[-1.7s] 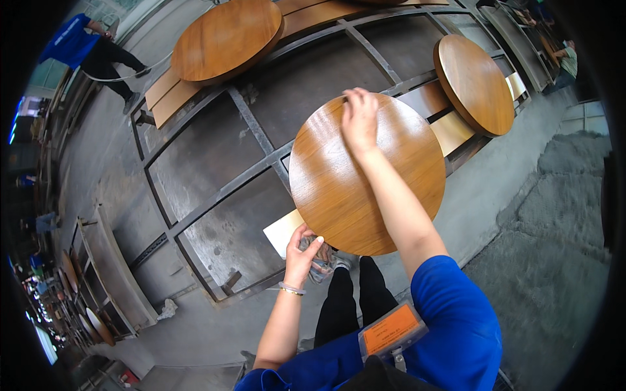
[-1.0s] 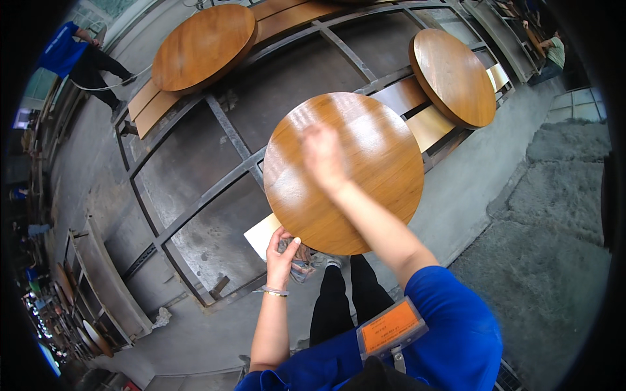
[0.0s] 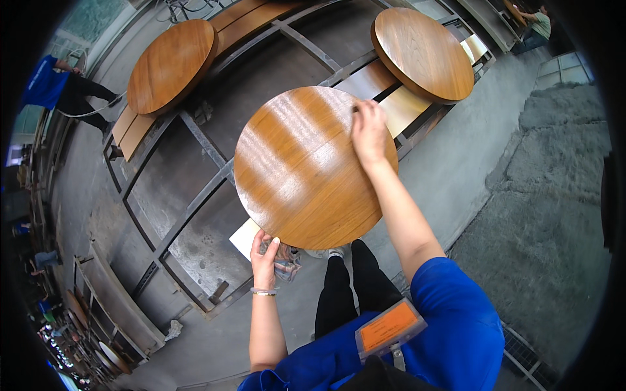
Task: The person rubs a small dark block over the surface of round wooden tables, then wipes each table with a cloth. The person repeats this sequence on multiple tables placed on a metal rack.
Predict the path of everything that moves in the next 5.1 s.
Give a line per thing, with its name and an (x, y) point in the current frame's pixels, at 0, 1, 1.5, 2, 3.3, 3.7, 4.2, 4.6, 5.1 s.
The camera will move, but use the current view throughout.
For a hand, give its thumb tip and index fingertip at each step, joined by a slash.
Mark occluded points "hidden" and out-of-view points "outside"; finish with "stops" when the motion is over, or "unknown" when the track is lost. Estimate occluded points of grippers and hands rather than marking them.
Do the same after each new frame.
small dark block: (356, 109) (292, 194) (319, 174) (370, 119) (374, 157) (372, 182) hidden hidden hidden
right hand: (350, 118)/(348, 110) (301, 205)/(294, 198) (328, 179)/(320, 172) (361, 132)/(359, 122) (366, 174)/(362, 163) (367, 195)/(366, 182) (349, 224)/(342, 215) (338, 231)/(328, 223) (315, 224)/(305, 217)

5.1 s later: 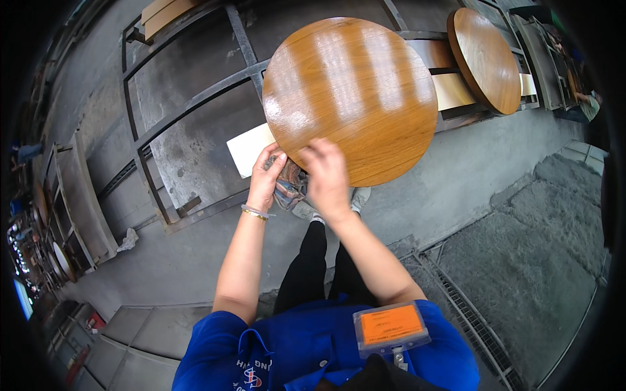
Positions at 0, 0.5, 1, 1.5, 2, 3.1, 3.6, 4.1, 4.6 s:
grey patterned cloth: (290, 185) (292, 183) (294, 182) (294, 201) (301, 185) (290, 187) (287, 190) (261, 188) (268, 180)
small dark block: hidden (365, 123) (333, 112) (272, 123) (300, 89) hidden (329, 31) (475, 112) (386, 53)
left hand: (284, 154)/(283, 143) (288, 156)/(281, 141) (290, 158)/(283, 140) (293, 159)/(284, 142) (299, 164)/(284, 142) (286, 164)/(273, 145) (283, 166)/(270, 147) (243, 162)/(237, 153) (236, 165)/(242, 164)
right hand: (330, 156)/(323, 145) (353, 135)/(349, 122) (325, 129)/(321, 115) (284, 134)/(275, 119) (294, 106)/(290, 91) (286, 75)/(280, 63) (342, 33)/(339, 23) (476, 108)/(479, 102) (387, 62)/(387, 51)

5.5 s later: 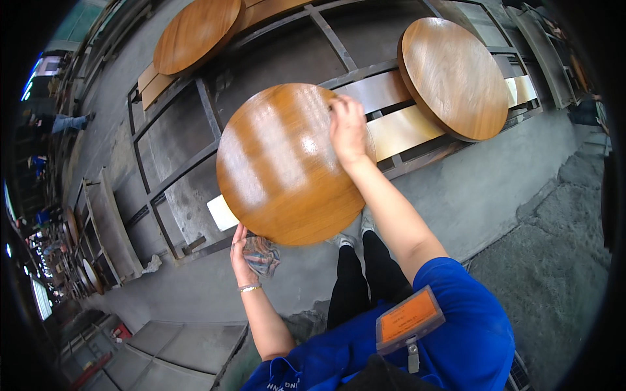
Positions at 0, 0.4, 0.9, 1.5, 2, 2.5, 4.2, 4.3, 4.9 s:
grey patterned cloth: (260, 255) (251, 255) (258, 214) (271, 214) (325, 211) (369, 163) (229, 158) (222, 164) (270, 90)
small dark block: (333, 106) (407, 113) (451, 174) (464, 169) (462, 157) (461, 158) (469, 174) (470, 174) (476, 174)
left hand: (243, 239)/(241, 222) (225, 244)/(230, 233) (257, 207)/(237, 206) (284, 212)/(261, 202) (330, 218)/(314, 202) (368, 176)/(353, 155) (242, 156)/(226, 151) (229, 167)/(212, 163) (272, 99)/(257, 90)
right hand: (326, 117)/(323, 109) (403, 118)/(406, 106) (449, 168)/(451, 159) (463, 163)/(465, 155) (460, 149)/(460, 140) (458, 154)/(457, 146) (468, 170)/(470, 162) (468, 170)/(470, 163) (474, 170)/(476, 163)

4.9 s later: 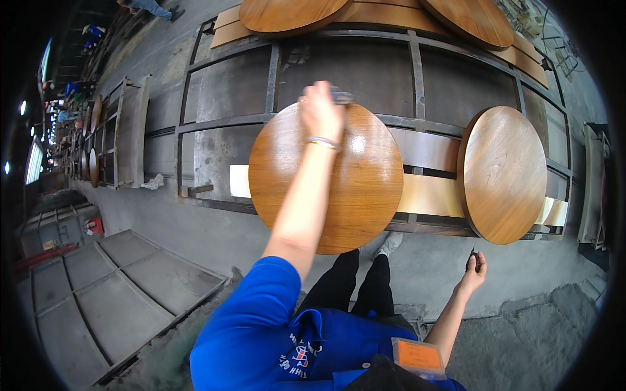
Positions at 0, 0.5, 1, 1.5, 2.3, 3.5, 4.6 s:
grey patterned cloth: (337, 96) (376, 118) (267, 184) (396, 220) (290, 305) (238, 293) (170, 246)
small dark block: (472, 261) (471, 256) (482, 258) (494, 253) (502, 242) (372, 254) (301, 265)
left hand: (335, 105)/(326, 90) (373, 125)/(367, 107) (271, 183)/(257, 174) (393, 231)/(393, 208) (283, 299)/(271, 302) (231, 288)/(234, 284) (157, 245)/(168, 228)
right hand: (472, 257)/(478, 252) (470, 252)/(476, 247) (482, 254)/(488, 248) (493, 248)/(499, 242) (500, 237)/(504, 230) (380, 240)/(367, 242) (315, 264)/(304, 255)

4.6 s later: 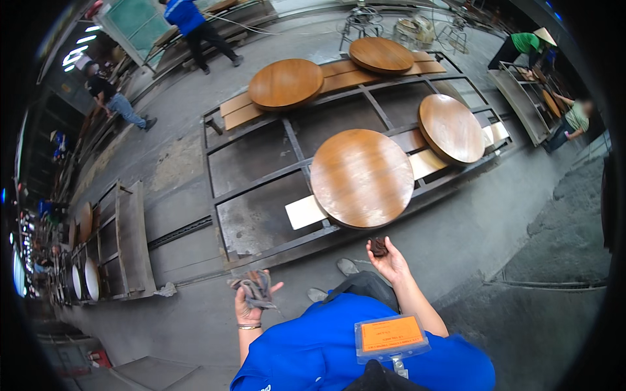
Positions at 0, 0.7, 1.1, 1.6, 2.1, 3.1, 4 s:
grey patterned cloth: (254, 289) (299, 284) (324, 273) (336, 254) (332, 253) stops
small dark block: (379, 246) (377, 246) (395, 215) (362, 220) (366, 209) (366, 192) (331, 191)
left hand: (239, 291)/(246, 272) (287, 273)/(296, 270) (320, 261)/(324, 251) (334, 239)/(332, 226) (333, 238)/(329, 223) (330, 239)/(323, 220) (332, 242)/(323, 220)
right hand: (388, 236)/(376, 239) (374, 243)/(377, 238) (392, 219)/(396, 210) (363, 225)/(364, 211) (364, 213)/(367, 201) (363, 195)/(365, 185) (333, 197)/(332, 188)

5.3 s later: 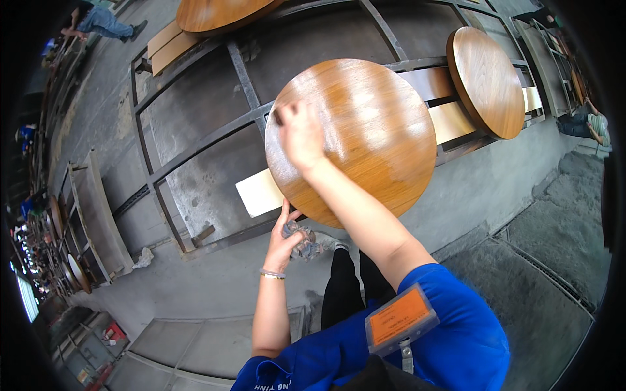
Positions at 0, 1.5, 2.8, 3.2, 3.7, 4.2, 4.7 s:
grey patterned cloth: (302, 240) (297, 238) (295, 233) (296, 231) (298, 233) (298, 234) (406, 160)
small dark block: (280, 116) (308, 123) (400, 159) (405, 179) (374, 204) (422, 180) (456, 180)
left hand: (303, 234)/(286, 198) (295, 229)/(275, 198) (295, 225)/(272, 193) (294, 222)/(270, 191) (296, 223)/(273, 193) (296, 226)/(271, 196) (411, 157)/(405, 132)
right hand: (290, 119)/(287, 107) (310, 136)/(308, 120) (394, 168)/(406, 153) (398, 186)/(410, 171) (370, 212)/(379, 195) (418, 182)/(430, 172) (453, 181)/(462, 170)

